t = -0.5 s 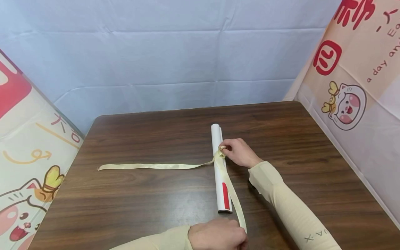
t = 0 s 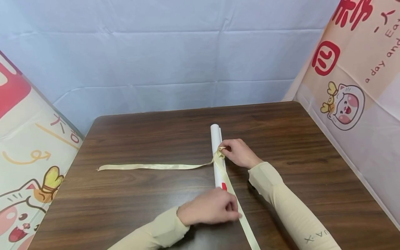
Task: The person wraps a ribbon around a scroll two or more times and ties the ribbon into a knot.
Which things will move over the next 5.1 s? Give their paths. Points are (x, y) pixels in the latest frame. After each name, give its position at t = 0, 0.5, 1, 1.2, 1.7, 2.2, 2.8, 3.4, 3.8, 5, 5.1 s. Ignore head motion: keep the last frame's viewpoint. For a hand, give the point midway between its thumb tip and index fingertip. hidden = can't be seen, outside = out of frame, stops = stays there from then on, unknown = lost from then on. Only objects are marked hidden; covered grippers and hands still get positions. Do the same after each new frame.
left hand: (241, 216) (220, 152) (223, 152) (223, 152) (222, 151) (221, 149) (222, 150) (222, 151) (221, 152) (213, 149) (211, 150)
right hand: (224, 150) (224, 151) (224, 151) (224, 150) (224, 161) (228, 161) (226, 155) (225, 150) (223, 152) (232, 153) (233, 153)

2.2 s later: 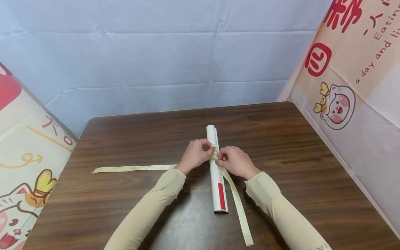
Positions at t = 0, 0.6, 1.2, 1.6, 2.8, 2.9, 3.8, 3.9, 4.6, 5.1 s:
left hand: (217, 150) (218, 150) (218, 152) (217, 153) (209, 150) (207, 151) (196, 153) (195, 154) (194, 154) (197, 157)
right hand: (223, 161) (222, 156) (220, 151) (219, 152) (227, 153) (229, 153) (238, 150) stops

